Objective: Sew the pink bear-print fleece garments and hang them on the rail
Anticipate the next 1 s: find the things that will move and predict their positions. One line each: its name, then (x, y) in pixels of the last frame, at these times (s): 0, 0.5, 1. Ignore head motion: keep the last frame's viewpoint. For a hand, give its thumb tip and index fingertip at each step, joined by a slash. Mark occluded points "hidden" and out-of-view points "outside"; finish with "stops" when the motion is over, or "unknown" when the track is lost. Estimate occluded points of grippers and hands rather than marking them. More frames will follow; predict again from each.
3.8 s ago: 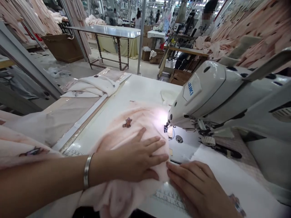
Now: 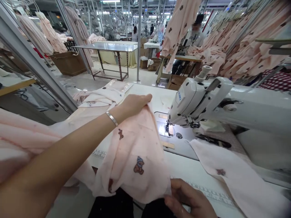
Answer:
left hand: (142, 104)/(146, 103) (137, 111)/(139, 111) (160, 141)/(162, 139)

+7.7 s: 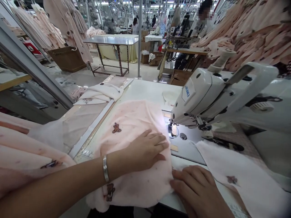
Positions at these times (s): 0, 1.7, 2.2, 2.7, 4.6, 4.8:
pink bear-print fleece garment: (132, 145) (140, 135) (122, 138) (120, 135) hidden (117, 140)
left hand: (164, 157)/(170, 146) (168, 123)/(167, 118) (148, 143)/(154, 134) (123, 135)/(129, 125) unknown
right hand: (181, 184)/(170, 185) (177, 140)/(169, 136) (120, 117)/(120, 107) (156, 170)/(160, 177) (182, 131)/(183, 133) (178, 139)/(180, 140)

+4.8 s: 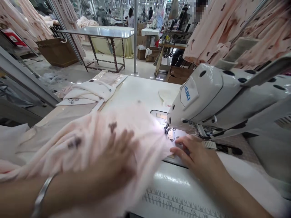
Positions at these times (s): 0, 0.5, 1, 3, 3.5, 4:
pink bear-print fleece garment: (105, 148) (132, 166) (135, 180) (144, 157) (145, 158) (140, 165)
left hand: (132, 161)/(141, 141) (162, 173)/(164, 151) (165, 163)/(167, 145) (159, 124)/(164, 123) (159, 123)/(164, 122) (166, 140)/(166, 126)
right hand: (174, 145)/(177, 145) (182, 142)/(180, 144) (171, 164)/(168, 145) (181, 143)/(175, 132) unknown

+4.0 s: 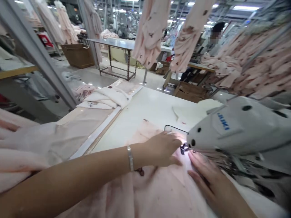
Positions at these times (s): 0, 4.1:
pink bear-print fleece garment: (152, 185) (125, 176)
left hand: (186, 162)/(185, 146) (161, 126)/(162, 125)
right hand: (191, 172)/(187, 155) outside

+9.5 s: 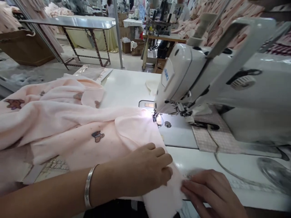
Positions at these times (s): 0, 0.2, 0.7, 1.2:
pink bear-print fleece garment: (84, 130) (85, 129) (77, 132) (71, 120)
pale pink fleece panel: (150, 154) (150, 156) (149, 163) (137, 145)
left hand: (168, 181)/(167, 173) (166, 178)/(169, 173) (159, 156)/(156, 147) (148, 133)/(150, 122)
right hand: (189, 187)/(184, 183) (190, 187)/(185, 186) (189, 183)/(178, 178) (169, 158)/(162, 155)

